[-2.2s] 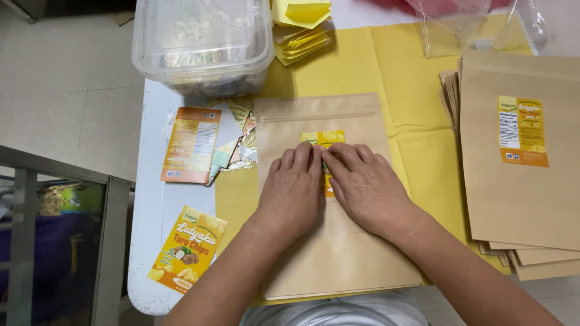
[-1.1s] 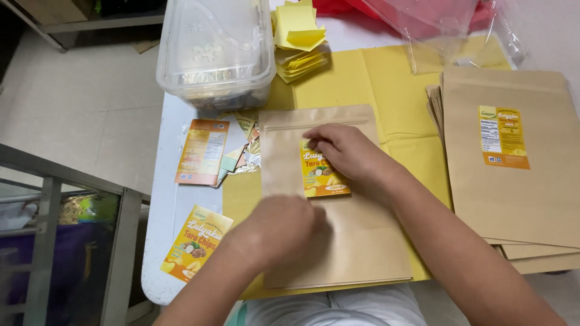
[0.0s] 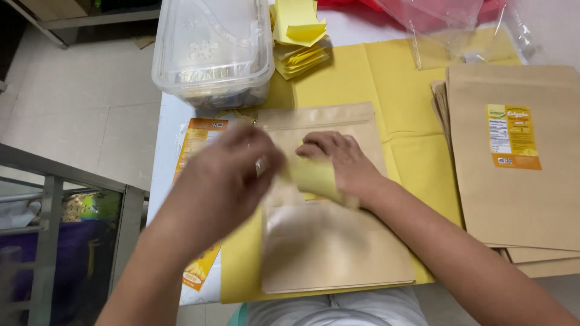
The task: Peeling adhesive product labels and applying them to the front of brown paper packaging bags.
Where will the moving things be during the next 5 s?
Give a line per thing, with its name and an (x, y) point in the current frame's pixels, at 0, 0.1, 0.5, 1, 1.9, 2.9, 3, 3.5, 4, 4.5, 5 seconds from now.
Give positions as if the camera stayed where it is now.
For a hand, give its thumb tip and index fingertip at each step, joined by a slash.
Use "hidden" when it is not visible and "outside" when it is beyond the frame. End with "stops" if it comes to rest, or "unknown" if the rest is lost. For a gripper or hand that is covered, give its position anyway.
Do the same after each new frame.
brown paper pouch: (328, 201) (328, 201) (328, 201) (328, 201) (331, 193) (339, 213) stops
orange nutrition facts label: (199, 138) (199, 138) (199, 138) (199, 138) (199, 138) (199, 138) (199, 138) (200, 148) (195, 148) (197, 150) (306, 186)
yellow Taro Chips label: (199, 264) (199, 264) (199, 264) (199, 264) (199, 264) (199, 264) (188, 246) (195, 243) stops
yellow label backing paper: (315, 179) (297, 97) outside (294, 16) stops
left hand: (270, 168)/(278, 169) (261, 94)/(268, 96) (284, 0)/outside (266, 218)/(262, 213) (320, 240)/(305, 202) (212, 227)/(209, 198) (193, 233)/(178, 206) (209, 163)/(178, 147) (175, 158)/(176, 165) (166, 156)/(170, 155) (283, 180)/(286, 171)
right hand: (305, 195)/(298, 152) (299, 198)/(300, 155) (301, 198)/(298, 154) (346, 178)/(352, 146) (402, 179)/(391, 144) (326, 239)/(312, 204) (326, 239)/(312, 203) (324, 239)/(313, 203) (325, 239)/(313, 203) (326, 239)/(314, 204) (311, 207)/(321, 140)

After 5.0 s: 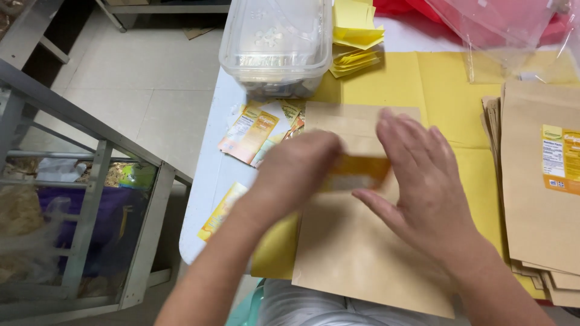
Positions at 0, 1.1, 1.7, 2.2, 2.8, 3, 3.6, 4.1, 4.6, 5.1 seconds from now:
orange nutrition facts label: (353, 172) (391, 171) (393, 173) (393, 172) (393, 171) (394, 172) (398, 175) (397, 174) (388, 156) (376, 154)
left hand: (329, 165)/(334, 157) (363, 149)/(367, 151) (365, 154)/(368, 155) (368, 154)/(367, 155) (366, 152)/(366, 153) (366, 153)/(367, 156) (367, 162)/(370, 164) (366, 156)/(366, 159) (350, 143)/(352, 146) (338, 137)/(340, 139)
right hand: (356, 193)/(380, 127) (365, 154)/(373, 147) (369, 157)/(381, 152) (370, 156)/(380, 152) (373, 154)/(380, 152) (372, 160)/(379, 154) (373, 166)/(382, 159) (370, 161)/(378, 150) (379, 154)/(389, 111) (396, 135)/(390, 108)

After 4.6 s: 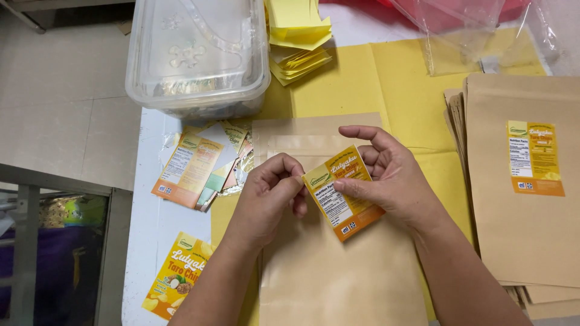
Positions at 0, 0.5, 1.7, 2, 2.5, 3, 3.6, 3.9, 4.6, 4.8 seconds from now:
orange nutrition facts label: (344, 192) (333, 186) (331, 184) (325, 179) (308, 164) (320, 164) (333, 145) (309, 165) (322, 181) (326, 181)
yellow label backing paper: hidden hidden hidden hidden (304, 158) (308, 154) (318, 140) hidden hidden hidden
left hand: (301, 180)/(304, 183) (287, 170)/(290, 171) (284, 168)/(287, 168) (285, 167)/(287, 167) (321, 192)/(321, 198) (304, 168)/(304, 174) (316, 176)/(308, 144) (297, 164)/(301, 147) (310, 170)/(307, 174) (308, 169)/(311, 170)
right hand: (335, 192)/(342, 134) (352, 163)/(343, 129) (353, 168)/(351, 122) (361, 148)/(360, 120) (326, 191)/(333, 183) (332, 171)/(326, 167) (348, 159)/(335, 145) (331, 188)/(346, 130) (320, 169)/(327, 178) (327, 171)/(331, 171)

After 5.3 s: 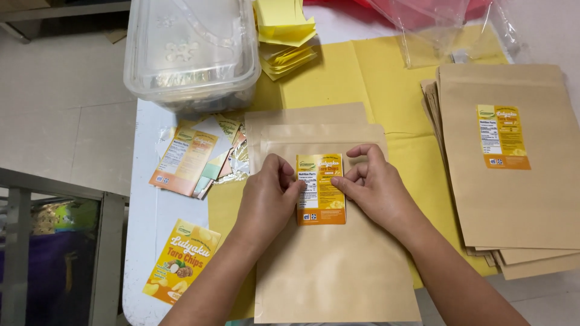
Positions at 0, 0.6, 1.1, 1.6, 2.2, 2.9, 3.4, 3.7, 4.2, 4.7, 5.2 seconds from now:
brown paper pouch: (330, 221) (330, 221) (330, 221) (330, 221) (330, 221) (330, 221) (330, 221) (330, 221) (332, 222) (336, 215) (362, 187)
orange nutrition facts label: (321, 188) (322, 199) (321, 204) (322, 204) (323, 204) (323, 205) (322, 204) (322, 204) (321, 204) (319, 205) (347, 179)
yellow label backing paper: hidden hidden hidden hidden hidden (340, 304) (332, 42) (296, 11) (280, 14) stops
left hand: (298, 183)/(289, 176) (300, 195)/(293, 189) (300, 196)/(298, 194) (302, 197)/(312, 177) (275, 235)/(294, 234) (304, 325)/outside (289, 68)/(299, 62) (299, 37)/(291, 14) (293, 239)/(283, 207) (293, 238)/(278, 212) (284, 244)/(260, 208)
right hand: (338, 182)/(350, 158) (337, 193)/(345, 180) (335, 198)/(333, 195) (337, 194)/(327, 179) (322, 165)/(301, 168) (306, 183)/(300, 178) (321, 292)/(303, 238) (378, 252)/(390, 210) (379, 235)/(391, 192) (387, 227)/(385, 211) (443, 202)/(448, 213)

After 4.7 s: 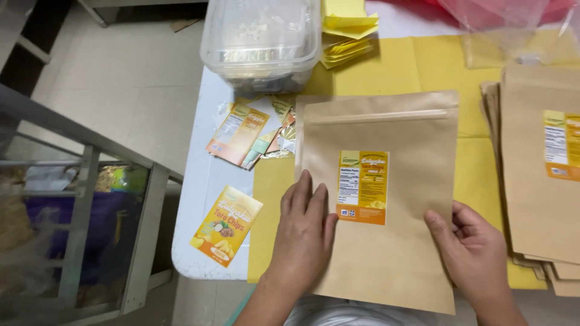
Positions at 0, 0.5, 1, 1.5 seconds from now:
brown paper pouch: (379, 197) (409, 174) outside (537, 169)
orange nutrition facts label: (362, 187) (392, 167) outside hidden
left hand: (333, 214)/(322, 187) (325, 216)/(308, 179) (236, 217)/(205, 181) (236, 235)/(201, 211)
right hand: (430, 216)/(429, 202) (495, 199)/(499, 211) outside unknown

